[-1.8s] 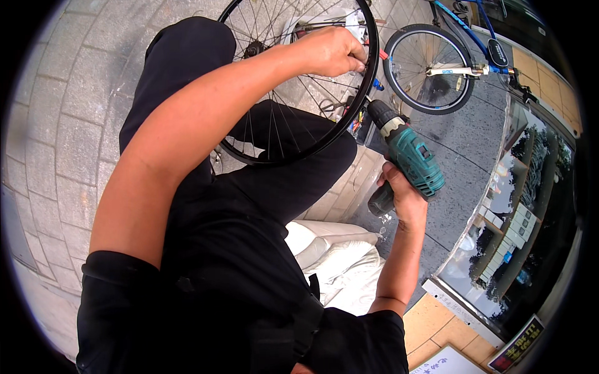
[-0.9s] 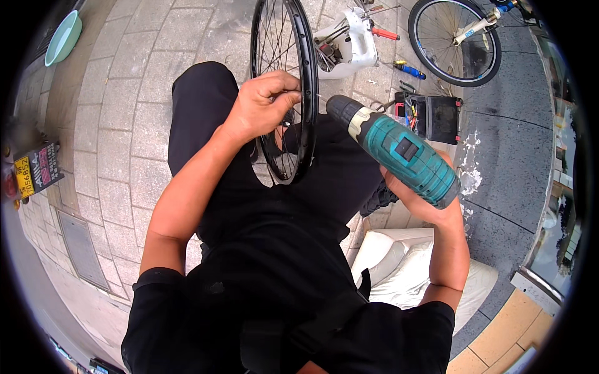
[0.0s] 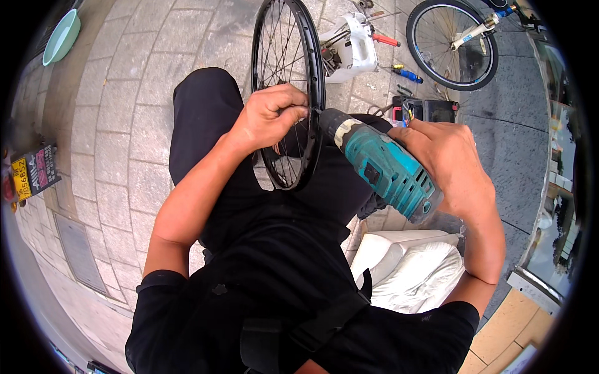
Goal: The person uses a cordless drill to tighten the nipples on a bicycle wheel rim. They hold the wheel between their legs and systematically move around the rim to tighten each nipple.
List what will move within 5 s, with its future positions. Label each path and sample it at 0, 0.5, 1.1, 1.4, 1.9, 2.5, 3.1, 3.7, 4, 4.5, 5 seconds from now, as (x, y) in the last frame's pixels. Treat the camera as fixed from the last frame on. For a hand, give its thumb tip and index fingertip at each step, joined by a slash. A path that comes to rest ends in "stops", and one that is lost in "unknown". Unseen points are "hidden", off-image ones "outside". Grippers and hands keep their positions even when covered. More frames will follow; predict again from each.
teal cordless drill: (384, 166) (402, 149) (405, 150) (404, 150) (389, 157) (399, 161) (392, 148) (390, 154) (400, 150) stops
left hand: (303, 111)/(302, 107) (312, 115)/(313, 111) (315, 118)/(315, 114) (313, 115)/(314, 110) (303, 90)/(303, 89) (296, 107)/(300, 102) (298, 109)/(300, 105) (311, 111)/(312, 107) (314, 112)/(316, 110) (320, 114)/(323, 111) (320, 115)/(322, 111)
right hand: (411, 177)/(402, 137) (424, 174)/(424, 138) (426, 176)/(428, 146) (420, 176)/(422, 146) (403, 187)/(400, 149) (403, 189)/(406, 161) (398, 174)/(399, 147) (380, 184)/(379, 173) (385, 180)/(384, 168) (389, 181)/(387, 170) (391, 182)/(387, 172)

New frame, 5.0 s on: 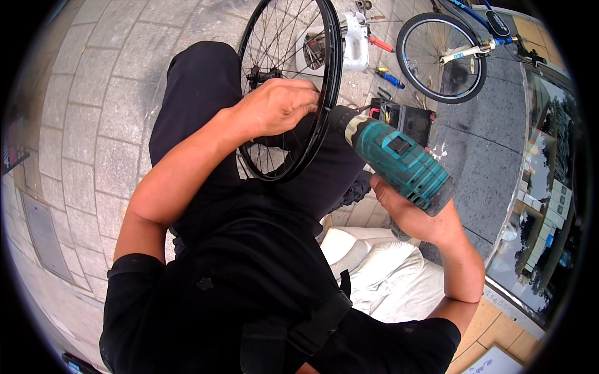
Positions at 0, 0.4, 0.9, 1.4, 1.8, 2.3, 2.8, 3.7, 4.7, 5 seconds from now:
black spoked bicycle wheel without tire: (288, 82) (287, 82) (282, 80) (275, 79) stops
teal cordless drill: (395, 157) (392, 157) (378, 161) (358, 193) (379, 168) (377, 162) (386, 150) (391, 158) stops
left hand: (309, 108)/(312, 105) (306, 108)/(309, 103) (302, 75)/(306, 69) (289, 101)/(290, 95) (284, 101)/(285, 97) (286, 102)/(287, 98) (288, 103)/(290, 98) (298, 107)/(296, 105) (296, 106)/(295, 102) (301, 105)/(299, 101)
right hand: (379, 186)/(376, 176) (376, 186)/(374, 176) (362, 191)/(361, 182) (350, 219)/(358, 198) (366, 195)/(367, 182) (365, 192)/(370, 177) (378, 187)/(380, 166) (408, 186)/(412, 154) (391, 186)/(393, 171) (390, 181)/(391, 168)

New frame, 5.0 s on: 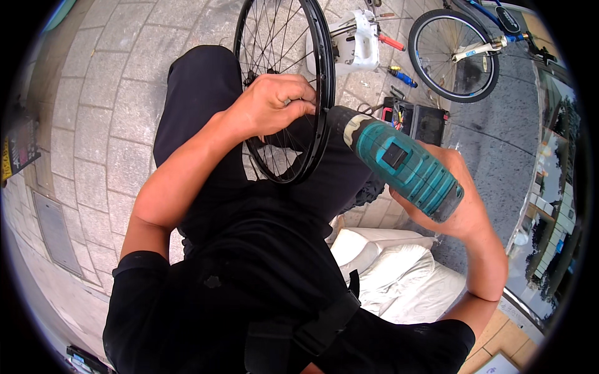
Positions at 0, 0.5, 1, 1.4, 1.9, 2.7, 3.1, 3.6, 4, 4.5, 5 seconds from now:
teal cordless drill: (399, 162) (400, 163) (386, 181) (396, 174) (397, 170) (391, 168) (398, 159) (397, 162) (391, 165) (400, 160) (389, 163)
left hand: (309, 107)/(308, 103) (304, 107)/(301, 105) (304, 109)/(302, 105) (308, 110)/(305, 108) (309, 112)/(306, 107) (298, 106)/(297, 101) (299, 104)/(297, 101) (300, 106)/(294, 102) (302, 105)/(295, 103) (293, 102)/(292, 99) (291, 103)/(286, 101)
right hand: (399, 187)/(400, 174) (394, 193)/(399, 173) (415, 175)/(408, 148) (426, 157)/(423, 140) (423, 172)/(419, 138) (387, 196)/(388, 169) (374, 185)/(369, 174) (374, 181)/(373, 183) (370, 188)/(368, 178) (377, 188)/(373, 172) (368, 184)/(368, 170)

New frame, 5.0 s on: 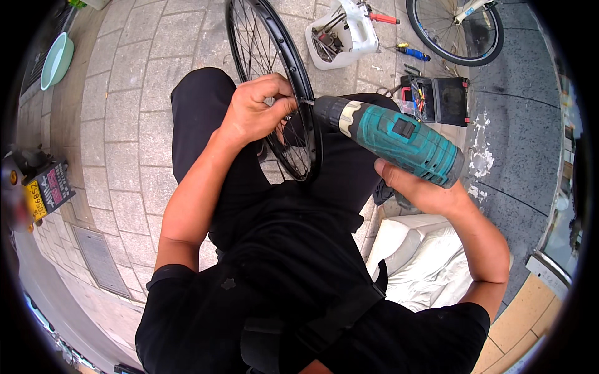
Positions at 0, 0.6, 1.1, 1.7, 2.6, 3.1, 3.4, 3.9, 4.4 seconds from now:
teal cordless drill: (397, 140) (397, 141) (399, 141) (395, 139) (385, 185) (388, 150) (400, 138) (413, 142) (413, 140)
left hand: (291, 102)/(284, 101) (293, 102)/(289, 99) (298, 103)/(293, 101) (298, 100)/(293, 96) (286, 108)/(283, 106) (287, 109)/(283, 109) (293, 108)/(292, 106) (311, 108)/(310, 105) (312, 107)/(309, 105)
right hand: (379, 166)/(378, 151) (379, 167)/(378, 156) (388, 177)/(388, 163) (386, 173)/(386, 159) (382, 210)/(384, 187) (378, 182)/(377, 161) (381, 164)/(375, 155) (392, 166)/(387, 159) (392, 164)/(386, 159)

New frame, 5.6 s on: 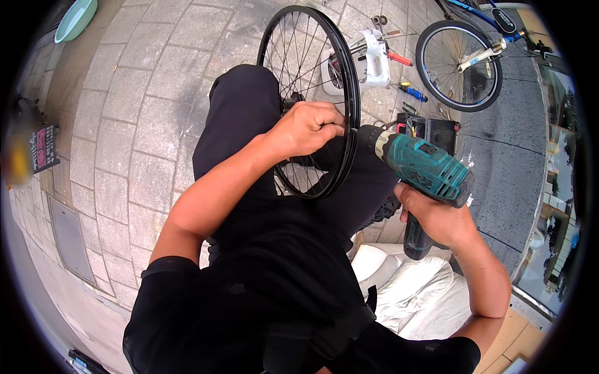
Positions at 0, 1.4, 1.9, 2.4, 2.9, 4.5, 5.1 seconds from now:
black spoked bicycle wheel without tire: (308, 101) (293, 96) (297, 100) (301, 102) (301, 103) (313, 103) (311, 104)
teal cordless drill: (421, 168) (364, 214) (375, 213) (393, 192) (396, 190) (396, 192) (398, 202)
left hand: (339, 130)/(336, 127) (305, 135)/(306, 133) (308, 135)/(311, 137) (308, 135)/(310, 134) (315, 137)/(315, 134) (317, 135)/(318, 135) (319, 132)/(319, 132)
right hand: (398, 189)/(399, 187) (363, 231)/(370, 214) (370, 235)/(376, 218) (380, 211)/(379, 202) (378, 210)/(379, 203) (379, 208)/(381, 203) (381, 216)/(380, 206)

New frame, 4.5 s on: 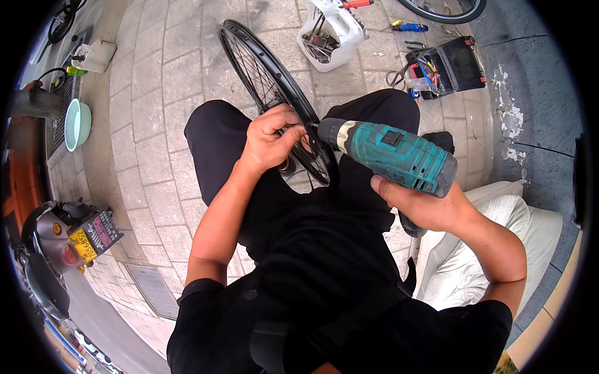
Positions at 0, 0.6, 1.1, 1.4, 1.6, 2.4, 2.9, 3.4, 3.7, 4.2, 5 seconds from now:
black spoked bicycle wheel without tire: (279, 101) (282, 102) (297, 98) (290, 101) (278, 107) (265, 112) (262, 112) (263, 112) (263, 109) (272, 105) (271, 109)
teal cordless drill: (391, 156) (406, 163) (418, 151) (396, 131) (356, 126) (321, 129) (320, 129) (328, 137) (351, 141) (369, 146) (398, 173)
left hand: (300, 128)/(299, 128) (304, 123)/(304, 122) (311, 126)/(300, 111) (307, 133)/(297, 119) (298, 134)/(289, 121) (267, 129)/(274, 122) (271, 133)/(272, 122) (274, 120)/(275, 116) (295, 121)/(293, 115) (314, 128)/(313, 123) (303, 128)/(303, 124)
right hand: (374, 183)/(379, 174) (389, 188)/(387, 176) (392, 170)/(390, 156) (366, 144)/(371, 132) (330, 142)/(336, 130) (304, 151)/(306, 144) (304, 153)/(306, 146) (311, 161)/(310, 145) (328, 157)/(329, 142) (346, 161)/(350, 148) (386, 196)/(387, 186)

